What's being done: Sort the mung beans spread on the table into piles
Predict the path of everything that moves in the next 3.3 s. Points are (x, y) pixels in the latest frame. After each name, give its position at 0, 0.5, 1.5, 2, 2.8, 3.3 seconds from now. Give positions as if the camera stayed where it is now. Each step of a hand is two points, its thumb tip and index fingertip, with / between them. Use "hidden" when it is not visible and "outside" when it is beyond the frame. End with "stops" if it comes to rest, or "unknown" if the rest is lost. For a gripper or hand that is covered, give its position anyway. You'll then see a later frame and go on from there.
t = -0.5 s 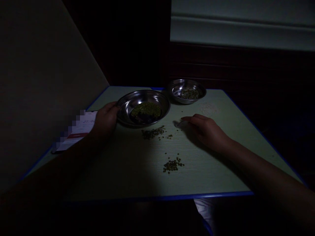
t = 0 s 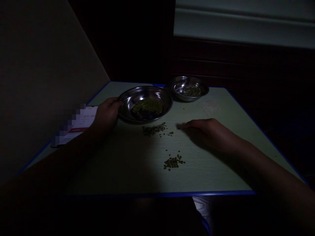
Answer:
small clear plastic spoon: (181, 126) (186, 128) (180, 133) (183, 139) (174, 129) (174, 129)
right hand: (191, 130)/(180, 128) (197, 132)/(183, 132) (193, 141)/(185, 140) (194, 150)/(176, 144) (187, 134)/(177, 127) (186, 136)/(174, 129)

